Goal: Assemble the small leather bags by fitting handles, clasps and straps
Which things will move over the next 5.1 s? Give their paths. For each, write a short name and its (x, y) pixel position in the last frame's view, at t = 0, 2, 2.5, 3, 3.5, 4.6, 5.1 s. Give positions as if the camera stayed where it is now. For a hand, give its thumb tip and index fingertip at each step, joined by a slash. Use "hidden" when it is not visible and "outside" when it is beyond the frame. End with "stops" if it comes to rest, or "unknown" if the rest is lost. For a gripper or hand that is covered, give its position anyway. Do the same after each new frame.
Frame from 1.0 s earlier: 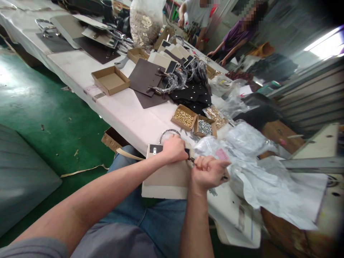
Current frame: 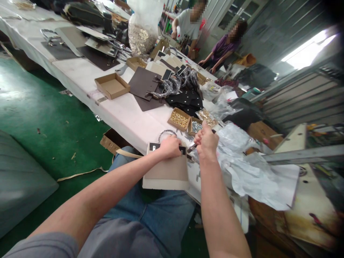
black metal pliers: (199, 142) (192, 144) (208, 157) (202, 152) (198, 153) hidden (209, 155)
left hand: (180, 152)/(181, 149) (180, 151)/(180, 146) (186, 158)/(188, 157) (186, 159)/(188, 156) (184, 160)/(185, 157) stops
right hand: (203, 118)/(205, 133) (196, 121)/(197, 137) (223, 137)/(215, 154) (209, 131)/(204, 147) (207, 135)/(199, 150) unknown

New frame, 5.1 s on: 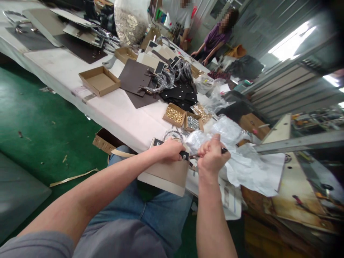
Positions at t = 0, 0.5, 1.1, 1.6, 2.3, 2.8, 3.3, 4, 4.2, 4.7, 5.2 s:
beige bag panel with black trim and handle: (166, 170) (164, 171) (165, 170) (165, 169) (167, 168) (168, 168) (177, 160) (166, 174) (169, 179) (169, 165) (169, 156)
black metal pliers: (207, 153) (195, 154) (196, 153) (222, 167) (217, 184) stops
left hand: (180, 158)/(181, 155) (180, 158)/(181, 155) (181, 158)/(182, 155) (182, 157)/(186, 151) (184, 159)/(188, 151) (165, 143)/(160, 133) (176, 132)/(173, 130) (163, 144)/(159, 149) (166, 147)/(161, 152) (165, 137)/(161, 141) (168, 128)/(167, 128)
right hand: (215, 133)/(208, 152) (204, 134)/(198, 151) (211, 133)/(203, 150) (226, 149)/(226, 164) (202, 162)/(204, 153) (192, 154)/(191, 154) (201, 149)/(200, 151) (195, 155)/(191, 157) (196, 155)/(192, 156) (191, 148)/(188, 147) (192, 141)/(191, 139)

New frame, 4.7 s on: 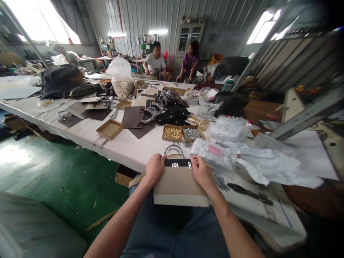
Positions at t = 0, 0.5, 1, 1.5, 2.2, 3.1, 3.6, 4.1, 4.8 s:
beige bag panel with black trim and handle: (179, 183) (177, 173) stops
long cream tape strip: (135, 180) (135, 180) (135, 180) (133, 171) (130, 170) (117, 183) (107, 201) (91, 204) (85, 195)
left hand: (165, 156)/(164, 161) (166, 148)/(166, 148) (144, 154)/(143, 152) (135, 181)/(131, 167) (134, 174)/(132, 168) (126, 189)/(127, 191) (115, 204)/(126, 204) (46, 208)/(55, 201) (117, 207)/(111, 219)
right hand: (191, 159)/(191, 159) (189, 152)/(190, 151) (184, 203)/(183, 201) (150, 187)/(153, 184) (148, 180)/(150, 178) (132, 191)/(135, 184) (128, 175)/(126, 177) (138, 171)/(135, 173) (97, 192)/(99, 194)

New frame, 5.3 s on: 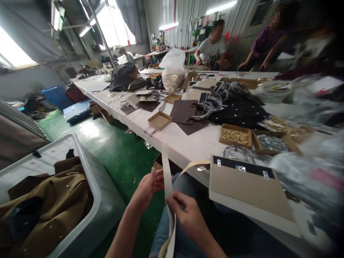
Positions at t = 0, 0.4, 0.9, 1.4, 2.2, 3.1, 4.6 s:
beige bag panel with black trim and handle: (248, 191) (248, 191) (248, 191) (248, 191) (248, 191) (238, 189) (237, 190)
long cream tape strip: (169, 193) (174, 199) (206, 209) (212, 215) (204, 223) (188, 184) (187, 188)
left hand: (155, 169)/(169, 173) (183, 178)/(183, 189) (195, 193)/(195, 198) (218, 192)/(221, 201) (232, 195)/(219, 204) (237, 165)/(231, 170) (234, 165)/(228, 170)
right hand: (168, 198)/(166, 205) (173, 218)/(176, 224) (215, 192)/(213, 183) (220, 192)/(213, 196) (241, 191)/(240, 197) (251, 167)/(252, 163) (239, 167)/(240, 168)

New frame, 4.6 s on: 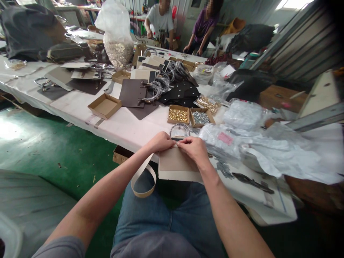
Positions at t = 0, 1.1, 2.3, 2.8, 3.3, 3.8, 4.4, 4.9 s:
beige bag panel with black trim and handle: (178, 161) (187, 162) (178, 160) (183, 161) stops
long cream tape strip: (137, 177) (142, 162) (144, 181) (158, 188) (153, 190) (155, 191) (155, 195) (160, 192)
left hand: (175, 143)/(171, 148) (181, 154)/(182, 153) (167, 125)/(166, 136) (166, 151)/(165, 163) (165, 156)/(169, 164) (167, 155)/(169, 166) (167, 155)/(171, 167) (166, 151)/(170, 160)
right hand: (178, 143)/(180, 144) (181, 144)/(180, 143) (180, 143)/(179, 144) (165, 156)/(166, 142) (164, 153)/(166, 147) (166, 147)/(168, 144) (169, 145)/(170, 148) (166, 139)/(166, 142)

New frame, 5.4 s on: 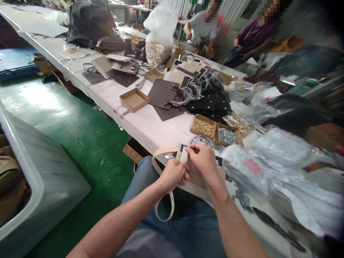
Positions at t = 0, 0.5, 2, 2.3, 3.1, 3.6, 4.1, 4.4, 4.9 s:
beige bag panel with black trim and handle: (198, 178) (198, 178) (201, 178) (201, 175) (201, 176) (213, 182) stops
long cream tape strip: (171, 197) (170, 197) (172, 200) (170, 199) (177, 226) (174, 241) (208, 247) (203, 243) (203, 242)
left hand: (188, 159)/(190, 170) (186, 162)/(189, 170) (189, 161)/(191, 169) (187, 160)/(189, 171) (196, 185)/(195, 200) (205, 190)/(202, 202) (236, 205)/(231, 218) (239, 207)/(234, 213) (241, 200)/(234, 214)
right hand: (188, 147)/(188, 149) (186, 149)/(185, 148) (186, 153)/(181, 149) (185, 153)/(180, 146) (183, 153)/(182, 147) (219, 145)/(206, 146) (233, 201)/(225, 204) (232, 199)/(221, 193) (237, 190)/(232, 190)

